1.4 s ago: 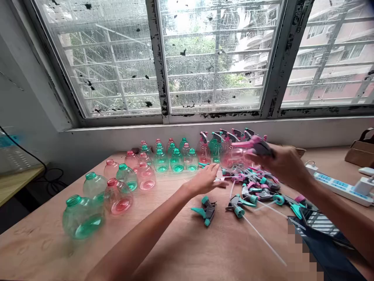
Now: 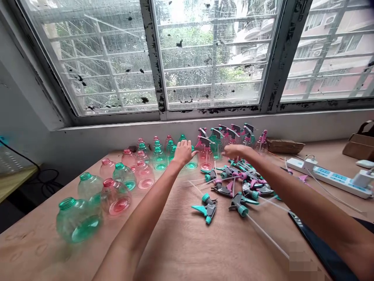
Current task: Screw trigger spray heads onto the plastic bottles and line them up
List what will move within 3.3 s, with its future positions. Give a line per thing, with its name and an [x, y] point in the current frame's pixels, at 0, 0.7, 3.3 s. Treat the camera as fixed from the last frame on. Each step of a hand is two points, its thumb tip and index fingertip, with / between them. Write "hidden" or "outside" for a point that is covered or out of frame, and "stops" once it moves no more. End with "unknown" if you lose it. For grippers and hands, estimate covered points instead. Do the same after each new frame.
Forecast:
translucent green bottle: [192, 160] [185, 176] [206, 242]
left hand: [194, 150]/[193, 144] [189, 171]/[188, 163] [197, 249]/[192, 214]
right hand: [222, 158]/[224, 156] [224, 158]/[224, 155] [235, 252]/[236, 237]

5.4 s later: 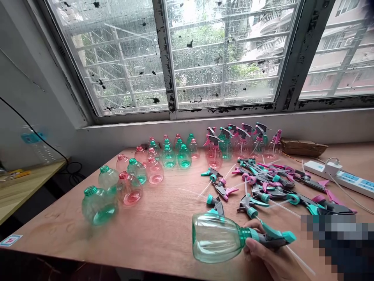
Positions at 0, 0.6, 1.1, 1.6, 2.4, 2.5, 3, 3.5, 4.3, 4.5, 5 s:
translucent green bottle: [217, 238] [215, 246] [216, 238] [212, 229] [212, 232] stops
teal and grey trigger spray head: [270, 237] [267, 238] [274, 245] [267, 239] [265, 239] [265, 236] [264, 237] [264, 236] [265, 233] [264, 236] [264, 237]
right hand: [249, 235]/[244, 232] [246, 236]/[243, 243] [245, 242]/[243, 237] [240, 240]/[239, 239] [241, 238]/[238, 235] [243, 237]/[238, 229] [243, 238]/[238, 231] [243, 238]/[240, 230] [244, 233]/[239, 230] [243, 236]/[240, 233] [242, 237]/[240, 229]

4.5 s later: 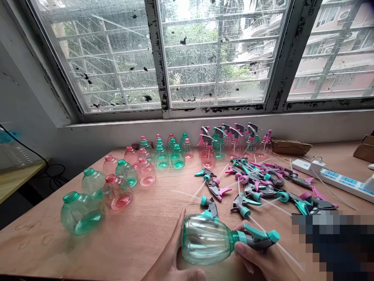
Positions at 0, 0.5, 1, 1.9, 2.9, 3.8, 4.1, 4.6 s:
left hand: [201, 271]/[185, 210] [201, 276]/[189, 210] [197, 269]/[187, 213] [200, 268]/[187, 210] [199, 263]/[187, 208] [201, 265]/[188, 210] [198, 256]/[186, 208] [202, 265]/[186, 208]
right hand: [238, 240]/[235, 236] [237, 241]/[235, 231] [236, 245]/[232, 237] [236, 243]/[234, 233] [235, 243]/[233, 233] [237, 240]/[234, 229] [237, 239]/[233, 232] [237, 240]/[233, 233]

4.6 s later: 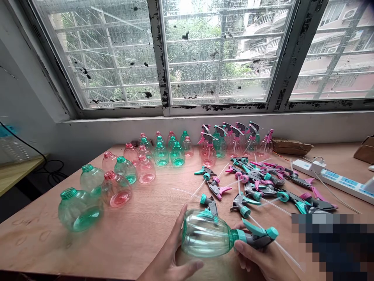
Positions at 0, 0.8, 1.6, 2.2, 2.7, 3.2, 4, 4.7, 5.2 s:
left hand: [201, 264]/[186, 207] [200, 264]/[187, 208] [199, 266]/[185, 209] [199, 259]/[184, 207] [199, 259]/[184, 206] [197, 257]/[184, 207] [198, 262]/[184, 208] [199, 267]/[185, 209] [199, 271]/[184, 209]
right hand: [236, 240]/[233, 232] [237, 240]/[233, 230] [235, 243]/[232, 235] [237, 239]/[232, 231] [237, 239]/[233, 231] [236, 241]/[234, 239] [235, 243]/[232, 239] [234, 244]/[231, 234] [234, 245]/[231, 235]

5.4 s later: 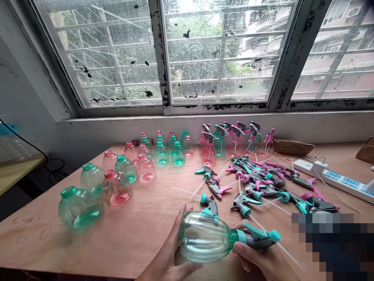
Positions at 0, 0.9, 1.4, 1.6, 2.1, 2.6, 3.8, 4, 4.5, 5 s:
translucent green bottle: [206, 237] [208, 236] [209, 237] [208, 240] [206, 239] [206, 238] [223, 250] [247, 204] [223, 150] [224, 152]
teal and grey trigger spray head: [258, 237] [260, 237] [260, 235] [260, 237] [259, 242] [260, 243] [289, 179] [294, 167] [228, 133] [228, 133]
left hand: [198, 263]/[185, 207] [199, 265]/[186, 207] [197, 263]/[187, 210] [195, 263]/[189, 209] [196, 262]/[188, 210] [190, 254]/[189, 211] outside/[197, 220] outside/[203, 223] outside/[216, 241] outside/[215, 242]
right hand: [235, 240]/[233, 231] [238, 239]/[233, 232] [239, 237]/[237, 239] [239, 240]/[235, 237] [235, 243]/[233, 241] [237, 244]/[233, 239] unknown

